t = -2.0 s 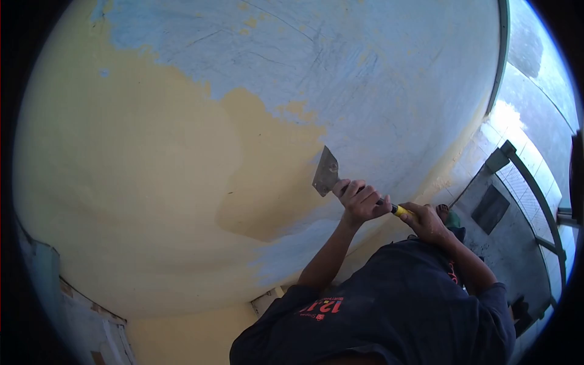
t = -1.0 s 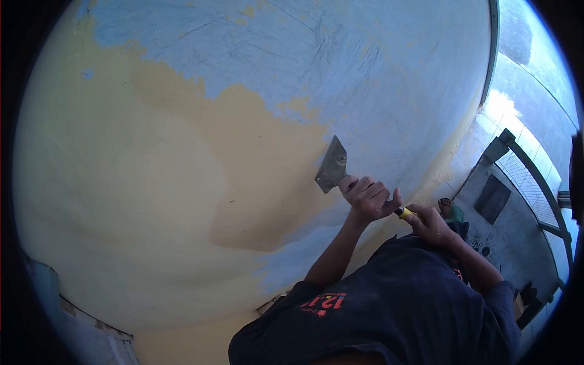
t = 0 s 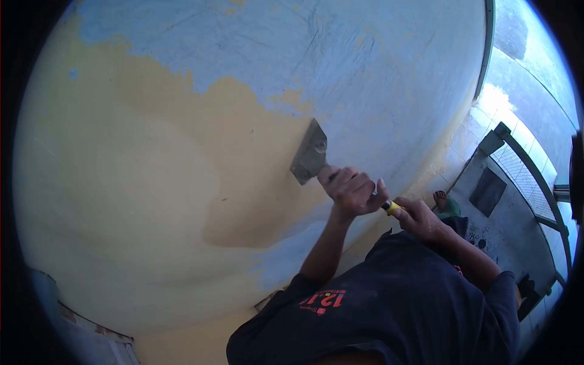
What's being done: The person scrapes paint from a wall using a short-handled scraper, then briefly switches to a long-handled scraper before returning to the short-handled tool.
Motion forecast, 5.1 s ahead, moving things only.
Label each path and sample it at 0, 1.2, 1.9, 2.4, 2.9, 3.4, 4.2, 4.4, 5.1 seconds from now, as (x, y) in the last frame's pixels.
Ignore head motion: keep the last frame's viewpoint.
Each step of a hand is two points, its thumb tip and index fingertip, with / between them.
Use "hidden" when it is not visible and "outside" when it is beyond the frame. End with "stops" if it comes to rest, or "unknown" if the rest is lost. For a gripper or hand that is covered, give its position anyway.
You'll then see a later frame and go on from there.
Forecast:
metal paint scraper with black and yellow handle: (316, 162) (315, 158) (308, 161) (300, 157) (304, 159) (294, 150) (295, 150) (281, 151) (299, 149)
left hand: (379, 180)/(367, 199) (380, 177)/(367, 196) (377, 177)/(363, 195) (371, 173)/(357, 194) (373, 173)/(359, 193) (367, 169)/(352, 189) (368, 163)/(354, 187) (359, 163)/(346, 187) (372, 162)/(358, 185)
right hand: (395, 213)/(395, 215) (397, 214)/(398, 218) (392, 213)/(393, 219) (388, 214)/(390, 219) (391, 209)/(392, 213) (387, 210)/(387, 219) (388, 203)/(387, 211) (385, 206)/(383, 214) (392, 206)/(389, 211)

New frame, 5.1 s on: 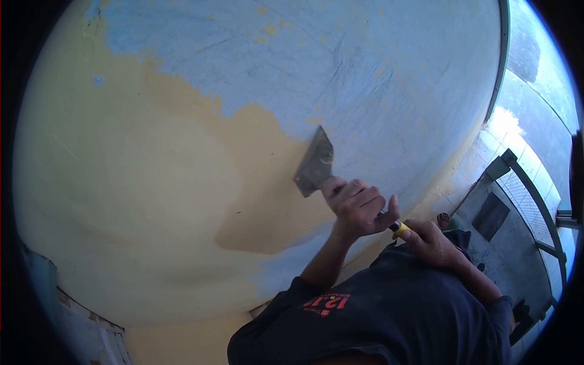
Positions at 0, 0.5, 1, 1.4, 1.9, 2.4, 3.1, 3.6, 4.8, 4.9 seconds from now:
metal paint scraper with black and yellow handle: (321, 173) (317, 168) (317, 167) (306, 164) (324, 166) (311, 158) (330, 172) (324, 173) (330, 176) (322, 173)
left hand: (389, 193)/(374, 213) (384, 190)/(372, 210) (388, 185)/(375, 207) (381, 181)/(367, 205) (390, 182)/(377, 203) (387, 180)/(372, 202) (393, 188)/(380, 207) (386, 187)/(376, 208) (390, 191)/(379, 209) (384, 189)/(373, 210)
right hand: (402, 232)/(398, 235) (398, 229)/(394, 235) (400, 224)/(397, 230) (398, 225)/(395, 231) (405, 221)/(402, 228) (402, 223)/(395, 232) (407, 224)/(404, 229) (402, 220)/(400, 226) (403, 224)/(398, 234) (401, 228)/(395, 237)

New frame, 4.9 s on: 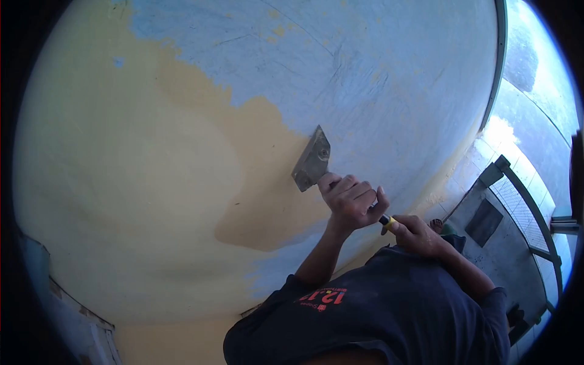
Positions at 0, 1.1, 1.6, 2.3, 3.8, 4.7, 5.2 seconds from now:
metal paint scraper with black and yellow handle: (318, 171) (318, 174) (321, 167) (419, 97) (370, 115) (363, 191) (339, 194)
left hand: (377, 186)/(367, 206) (378, 185)/(368, 205) (381, 182)/(369, 201) (364, 249)/(361, 249) (391, 293)/(391, 295) (350, 215)/(367, 207) (347, 203)/(370, 202)
right hand: (393, 225)/(388, 236) (394, 221)/(390, 232) (397, 217)/(392, 227) (435, 194)/(419, 202) (418, 185)/(414, 195) (408, 224)/(406, 222) (406, 237)/(397, 242)

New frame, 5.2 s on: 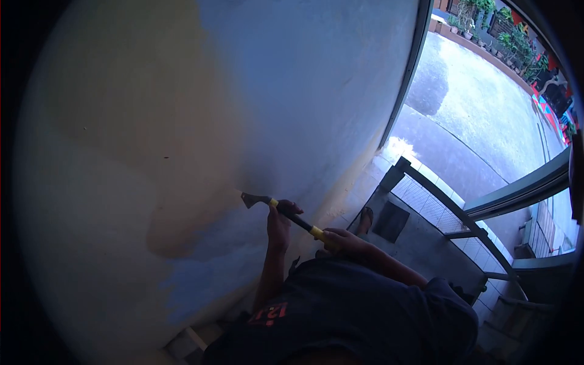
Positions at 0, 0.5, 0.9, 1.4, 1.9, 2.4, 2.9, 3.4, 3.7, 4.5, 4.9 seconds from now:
metal paint scraper with black and yellow handle: (261, 199) (267, 190) (269, 189) (258, 188) (255, 184) (256, 184) (254, 184) (252, 182) (251, 182) (246, 182) (245, 182)
left hand: (270, 206)/(290, 204) (264, 207)/(273, 206) (304, 214)/(301, 197) (306, 202)/(290, 204) (304, 201)/(291, 204) (303, 196)/(291, 203) (301, 197)/(291, 204) (298, 197)/(288, 204) (297, 198)/(288, 204) (292, 198)/(283, 204) (292, 198)/(284, 205)
right hand: (326, 231)/(317, 239) (320, 227)/(317, 223) (315, 226)/(313, 224) (313, 223)/(312, 224) (315, 223)/(310, 227) (314, 221)/(310, 229) (315, 220)/(310, 230) (312, 221)/(309, 230) stops

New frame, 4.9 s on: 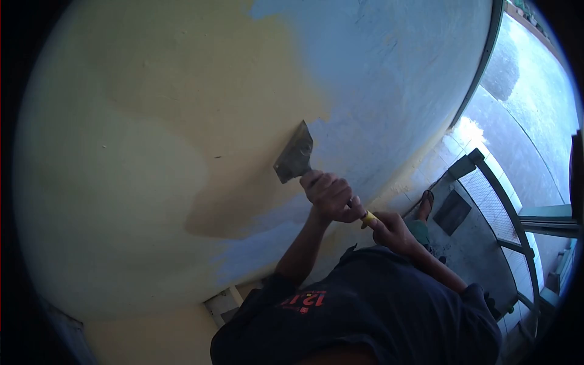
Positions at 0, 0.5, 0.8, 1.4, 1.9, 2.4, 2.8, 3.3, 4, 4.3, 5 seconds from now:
metal paint scraper with black and yellow handle: (301, 165) (303, 170) (303, 169) (296, 167) (294, 172) (281, 169) (304, 166) (289, 161) (289, 167) (288, 167) (282, 168)
left hand: (353, 194)/(343, 200) (352, 194)/(342, 200) (354, 194)/(344, 200) (350, 195)/(340, 200) (348, 197)/(338, 203) (336, 198)/(328, 205) (355, 192)/(345, 199) (345, 191)/(335, 196) (343, 197)/(334, 203) (343, 197)/(332, 203) (336, 194)/(328, 199)
right hand: (370, 220)/(366, 228) (368, 223)/(366, 230) (368, 222)/(366, 230) (365, 222)/(361, 230) (364, 222)/(361, 231) (358, 224)/(355, 231) (369, 218)/(365, 228) (363, 218)/(357, 229) (364, 223)/(359, 234) (362, 223)/(358, 235) (357, 221)/(355, 233)

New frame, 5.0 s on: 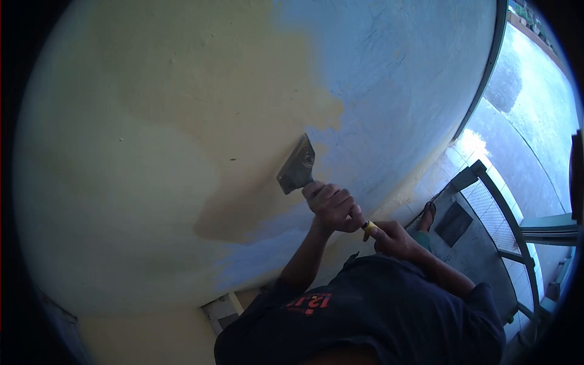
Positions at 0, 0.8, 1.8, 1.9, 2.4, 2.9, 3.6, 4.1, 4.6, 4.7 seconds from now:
metal paint scraper with black and yellow handle: (303, 177) (301, 175) (314, 169) (315, 171) (313, 166) (309, 167) (302, 164) (297, 160) (328, 165) (328, 167)
left hand: (355, 202)/(346, 207) (353, 205)/(343, 209) (364, 202)/(355, 206) (364, 202)/(355, 206) (364, 202)/(354, 205) (359, 200)/(350, 204) (359, 198)/(348, 203) (355, 196)/(344, 201) (374, 197)/(366, 201) (373, 196)/(364, 200)
right hand: (371, 228)/(367, 239) (370, 232)/(365, 244) (374, 229)/(377, 247) (376, 228)/(378, 246) (376, 228)/(381, 249) (373, 223)/(377, 243) (374, 225)/(379, 245) (370, 220)/(377, 241) (384, 222)/(386, 244) (384, 219)/(388, 241)

